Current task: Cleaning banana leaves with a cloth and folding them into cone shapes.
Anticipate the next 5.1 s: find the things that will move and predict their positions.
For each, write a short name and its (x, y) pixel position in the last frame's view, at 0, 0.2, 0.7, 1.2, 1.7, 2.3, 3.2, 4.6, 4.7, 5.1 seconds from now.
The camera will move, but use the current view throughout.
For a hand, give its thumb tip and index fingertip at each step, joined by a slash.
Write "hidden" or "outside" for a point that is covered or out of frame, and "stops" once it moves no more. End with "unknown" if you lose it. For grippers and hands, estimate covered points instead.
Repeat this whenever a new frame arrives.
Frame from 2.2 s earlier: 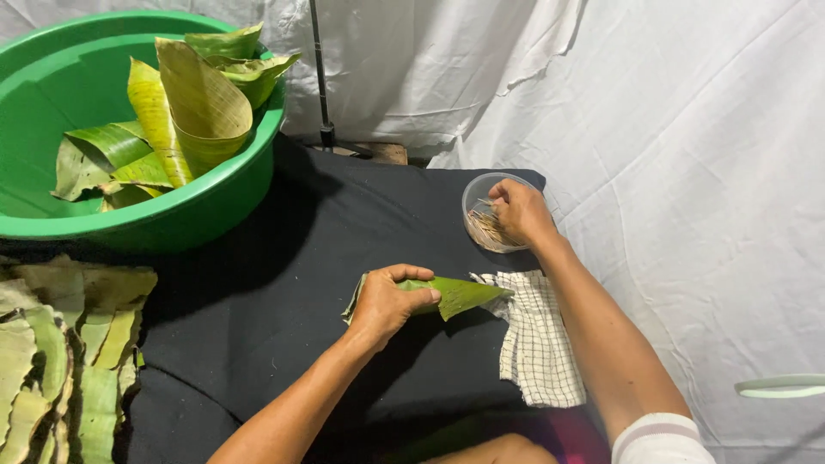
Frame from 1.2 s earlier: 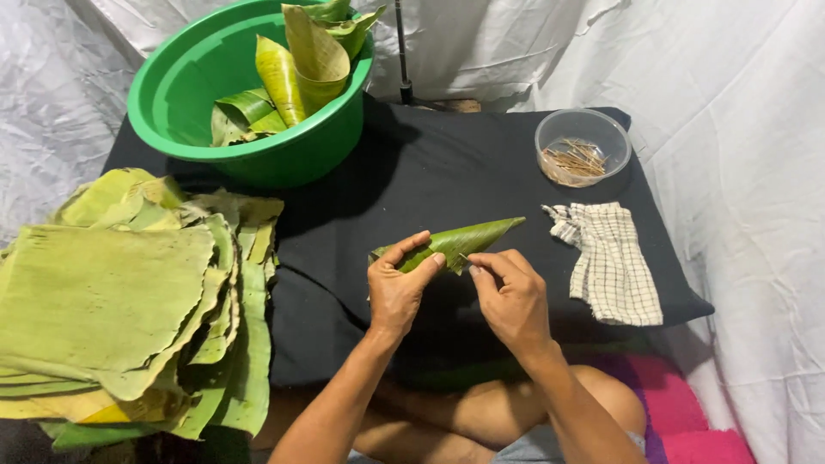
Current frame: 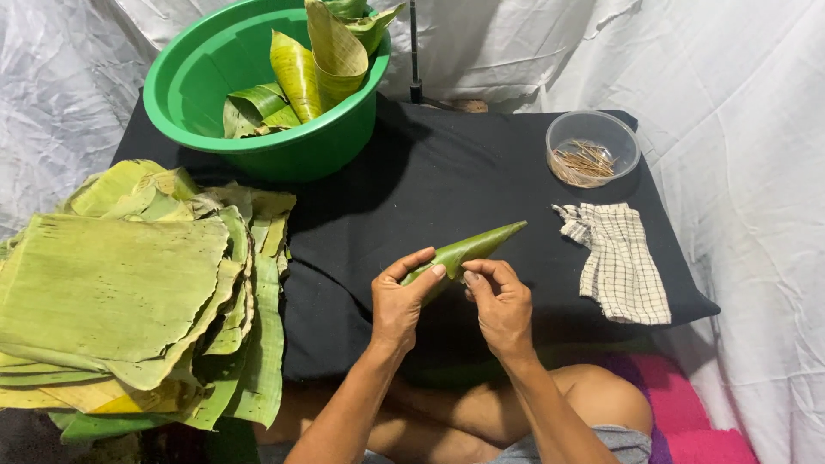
banana leaf cone: (451, 256) (451, 257) (453, 262) (455, 260) (431, 261) (433, 223) (456, 257) (440, 295) (440, 291) (455, 259)
left hand: (448, 268)/(432, 249) (446, 266)/(431, 250) (452, 274)/(440, 260) (459, 276)/(446, 257) (435, 278)/(424, 229) (319, 209)/(303, 189) (417, 284)/(433, 242) (406, 324)/(424, 293) (408, 321)/(426, 290) (420, 292)/(425, 243)
right hand: (468, 274)/(464, 268) (470, 277)/(466, 265) (469, 278)/(475, 271) (470, 278)/(487, 278) (469, 277)/(491, 239) (483, 279)/(483, 255) (482, 242)/(473, 240) (479, 247)/(468, 246) (480, 242)/(469, 239) (487, 253)/(481, 233)

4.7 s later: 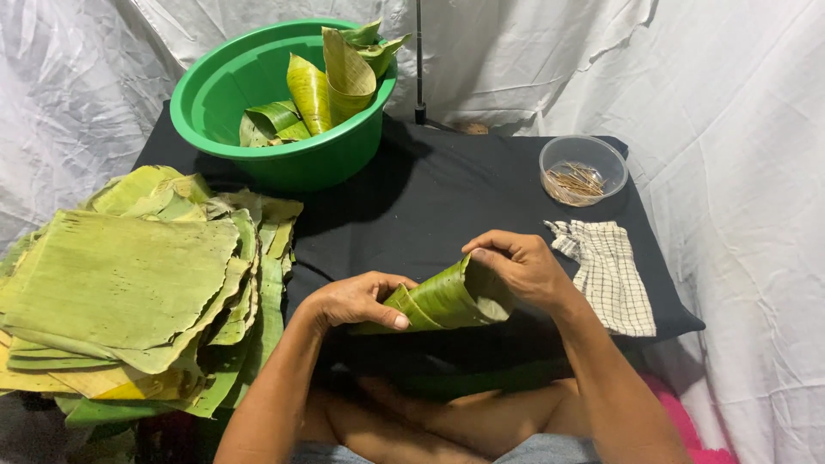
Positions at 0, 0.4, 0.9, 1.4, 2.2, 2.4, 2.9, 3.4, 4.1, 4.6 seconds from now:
banana leaf cone: (438, 300) (453, 270) (462, 268) (463, 283) (422, 229) (379, 169) outside (287, 74) (315, 85) (305, 92)
left hand: (407, 328)/(425, 299) (419, 301)/(425, 255) (416, 286)/(416, 254) (400, 267)/(409, 263) (419, 279)/(412, 231) (379, 227)/(370, 185) (271, 76)/outside (294, 126)/(279, 82) (313, 135)/(300, 103) (280, 135)/(265, 103)
right hand: (477, 254)/(467, 252) (484, 266)/(479, 247) (490, 266)/(495, 228) (485, 266)/(479, 250) (441, 255)/(447, 229) (410, 205)/(416, 172) (306, 66)/(282, 19) (324, 116)/(335, 56) (346, 125)/(341, 99) (349, 151)/(352, 113)

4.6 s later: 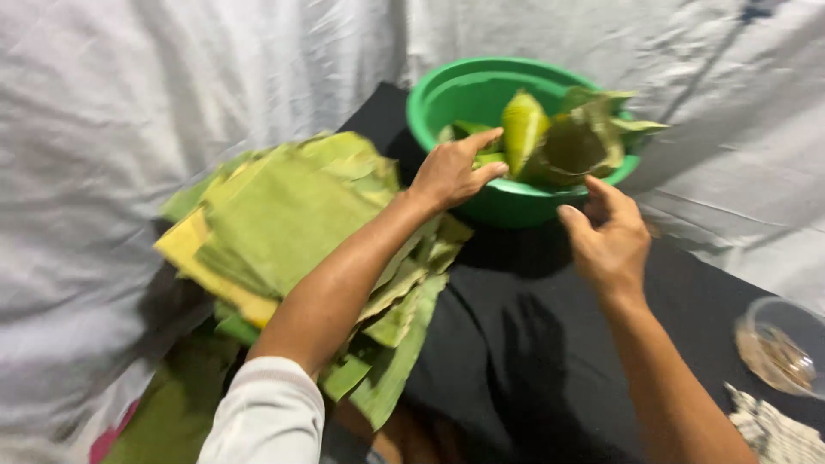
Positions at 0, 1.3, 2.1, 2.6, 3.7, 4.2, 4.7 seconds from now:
rectangular banana leaf sheet: (290, 217) (325, 221) (320, 219) (459, 270) (600, 363) (602, 371) (585, 364)
white checkered cloth: (777, 433) (777, 433) (777, 433) (777, 433) outside (540, 341) (660, 382)
left hand: (500, 170)/(500, 134) (270, 207)/(254, 176) (228, 181)/(230, 183) (373, 245)/(370, 225) (514, 339)/(521, 308) stops
right hand: (563, 215)/(588, 182) (373, 268)/(393, 264) (390, 273)/(399, 271) (560, 327)/(567, 322) outside (527, 325)/(541, 297) (643, 359)/(659, 338)

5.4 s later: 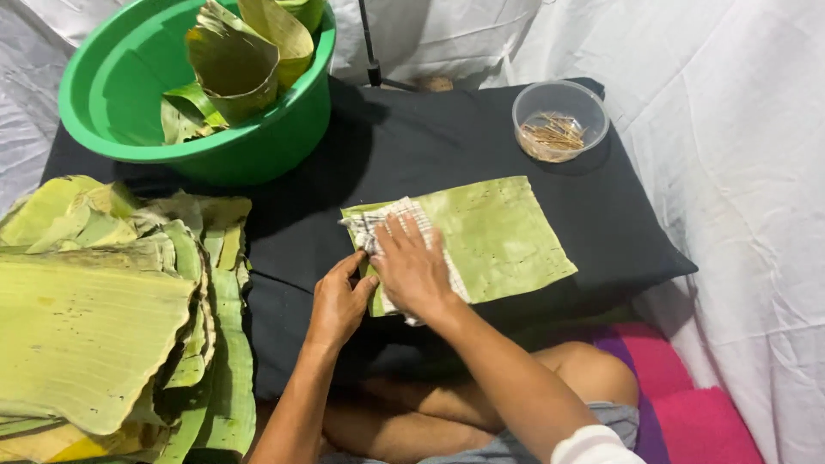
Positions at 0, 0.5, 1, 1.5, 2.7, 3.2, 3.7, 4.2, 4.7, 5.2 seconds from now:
white checkered cloth: (406, 255) (515, 239) (454, 256) (474, 230) (428, 280) (450, 246) (512, 215) (462, 213) (473, 237) (553, 235)
left hand: (374, 280)/(364, 251) (375, 286)/(370, 264) (394, 323)/(398, 279) (384, 315)/(397, 275) (367, 231)/(369, 210) (385, 253)/(370, 226) (389, 248)/(375, 223) (395, 249)/(377, 223) (403, 250)/(390, 224) (409, 251)/(393, 221)
right hand: (374, 260)/(379, 229) (488, 230)/(496, 201) (451, 225)/(444, 209) (445, 228)/(452, 201) (400, 251)/(400, 225) (418, 239)/(427, 206) (512, 195)/(516, 173) (432, 198)/(441, 177) (457, 210)/(457, 194) (530, 220)/(532, 192)

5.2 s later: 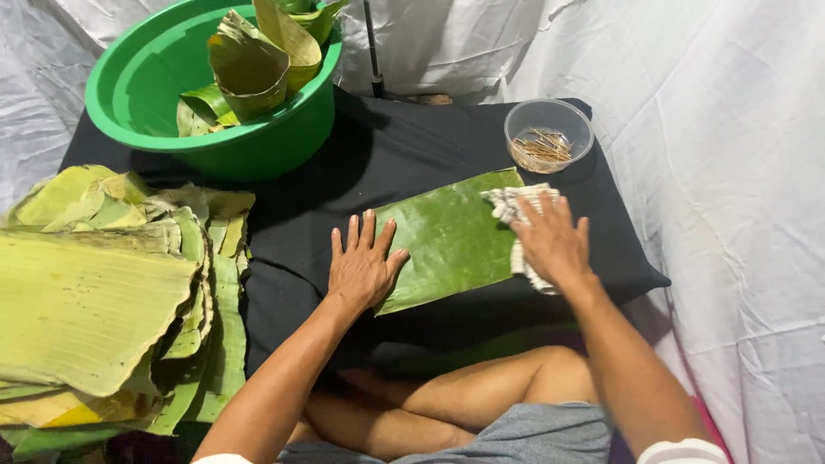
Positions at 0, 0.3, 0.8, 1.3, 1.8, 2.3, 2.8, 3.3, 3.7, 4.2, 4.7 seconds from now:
rectangular banana leaf sheet: (458, 240) (463, 235) (448, 234) (452, 242) (438, 237) (441, 242) (444, 243) (450, 238) (442, 243) (434, 244) (450, 238)
white checkered cloth: (532, 232) (564, 231) (586, 237) (586, 237) (586, 237) (586, 237) (561, 221) (399, 233) (463, 219) (495, 227) (395, 248)
left hand: (403, 251)/(389, 223) (413, 281)/(407, 240) (366, 293)/(379, 279) (335, 256)/(343, 239) (344, 195)/(342, 181) (352, 207)/(346, 184) (387, 256)/(370, 222) (383, 262)/(360, 230) (385, 265)/(365, 221) (385, 267)/(363, 222) (386, 267)/(358, 228)
right hand: (519, 227)/(521, 201) (558, 221)/(563, 192) (514, 280)/(516, 252) (569, 239)/(559, 228) (508, 196)/(513, 186) (518, 194)/(524, 184) (584, 206)/(576, 191) (372, 237)/(377, 209) (446, 217)/(455, 194) (513, 202)/(512, 179) (392, 240)/(385, 213)

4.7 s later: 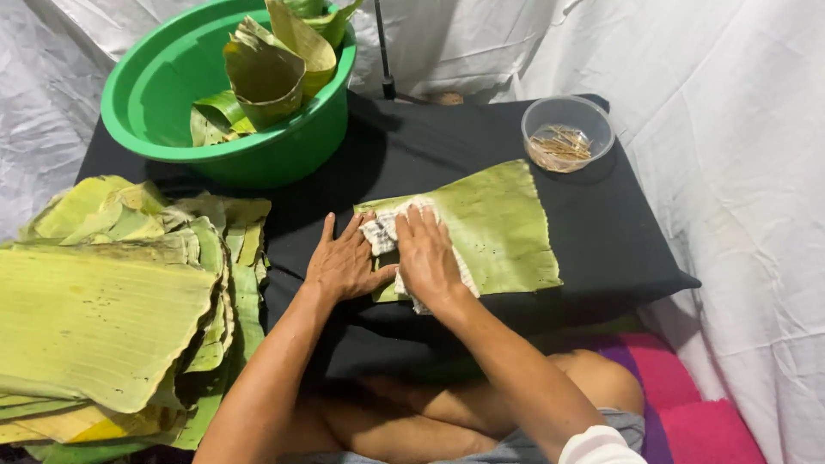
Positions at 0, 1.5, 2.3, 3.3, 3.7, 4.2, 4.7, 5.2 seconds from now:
rectangular banana leaf sheet: (464, 238) (459, 236) (450, 240) (456, 239) (461, 244) (452, 248) (449, 257) (441, 247)
white checkered cloth: (415, 250) (479, 252) (641, 284) (641, 284) (641, 284) (641, 284) (641, 284) (608, 265)
left hand: (400, 269)/(371, 231) (407, 273)/(379, 222) (386, 308)/(384, 266) (362, 265)/(371, 251) (353, 202)/(350, 190) (362, 214)/(359, 209) (358, 224)/(357, 218) (353, 218)/(351, 213)
right hand: (406, 242)/(399, 215) (448, 254)/(455, 225) (540, 285)/(538, 253) (581, 244)/(573, 234) (559, 171)/(565, 165) (545, 187)/(549, 181) (527, 196)/(531, 189) (554, 226)/(566, 194)

